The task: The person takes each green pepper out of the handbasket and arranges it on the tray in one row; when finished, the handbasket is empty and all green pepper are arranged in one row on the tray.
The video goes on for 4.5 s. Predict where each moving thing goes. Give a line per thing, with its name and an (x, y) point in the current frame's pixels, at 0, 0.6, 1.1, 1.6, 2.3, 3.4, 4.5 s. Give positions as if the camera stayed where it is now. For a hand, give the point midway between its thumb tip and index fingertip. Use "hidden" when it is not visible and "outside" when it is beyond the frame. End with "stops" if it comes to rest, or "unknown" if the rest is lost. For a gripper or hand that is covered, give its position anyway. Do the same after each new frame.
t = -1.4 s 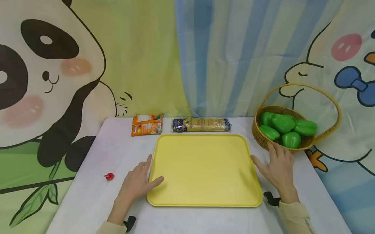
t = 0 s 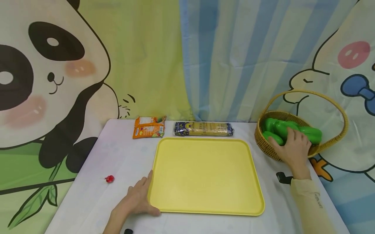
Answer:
green bell pepper: (285, 129) (285, 129) (283, 128) (284, 128) (284, 128) (274, 130) (250, 137)
right hand: (279, 134) (281, 128) (282, 126) (284, 128) (284, 126) (273, 128) (251, 136)

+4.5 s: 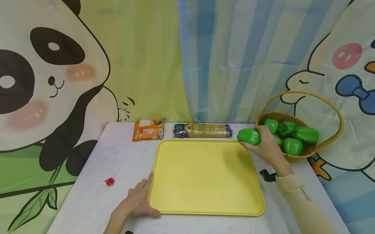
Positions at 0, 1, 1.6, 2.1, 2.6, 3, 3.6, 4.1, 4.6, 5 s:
green bell pepper: (248, 136) (230, 147) (223, 152) (221, 155) (219, 156) (212, 156) (193, 155) (173, 155) (158, 156) (157, 156)
right hand: (249, 136) (223, 148) (216, 154) (213, 156) (214, 155) (208, 158) (188, 156) (168, 157) (154, 158) (153, 157)

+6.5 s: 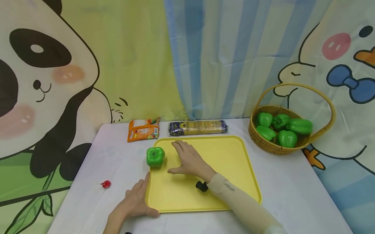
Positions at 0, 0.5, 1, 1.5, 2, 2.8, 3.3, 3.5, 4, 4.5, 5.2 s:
right hand: (168, 158) (191, 148) (217, 129) (249, 118) (273, 110) (295, 105) (301, 107) (302, 108) (300, 110) (295, 113) (294, 118)

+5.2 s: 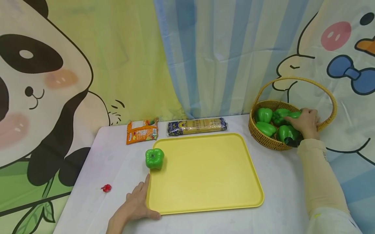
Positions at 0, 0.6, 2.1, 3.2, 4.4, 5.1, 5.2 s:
green bell pepper: (299, 119) (296, 116) (265, 110) (251, 110) (234, 116) (219, 131) (216, 135)
right hand: (294, 113) (296, 108) (263, 110) (250, 112) (234, 115) (217, 130) (214, 133)

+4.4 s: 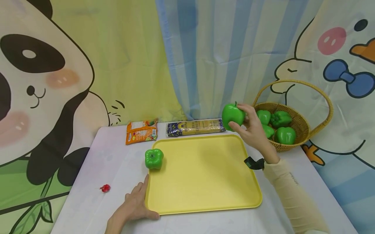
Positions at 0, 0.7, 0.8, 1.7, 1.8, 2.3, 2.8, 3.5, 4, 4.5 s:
green bell pepper: (233, 117) (218, 131) (215, 135) (193, 154) (190, 156) (179, 157) (173, 156) stops
right hand: (233, 116) (216, 131) (213, 134) (191, 155) (189, 157) (178, 158) (171, 157) (169, 156) (173, 156) (185, 154)

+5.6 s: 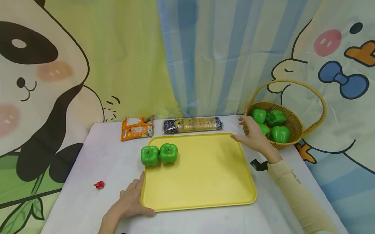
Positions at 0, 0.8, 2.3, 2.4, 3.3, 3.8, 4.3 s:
right hand: (234, 126) (275, 106) (273, 108) (273, 109) (273, 114) (274, 112) (277, 108)

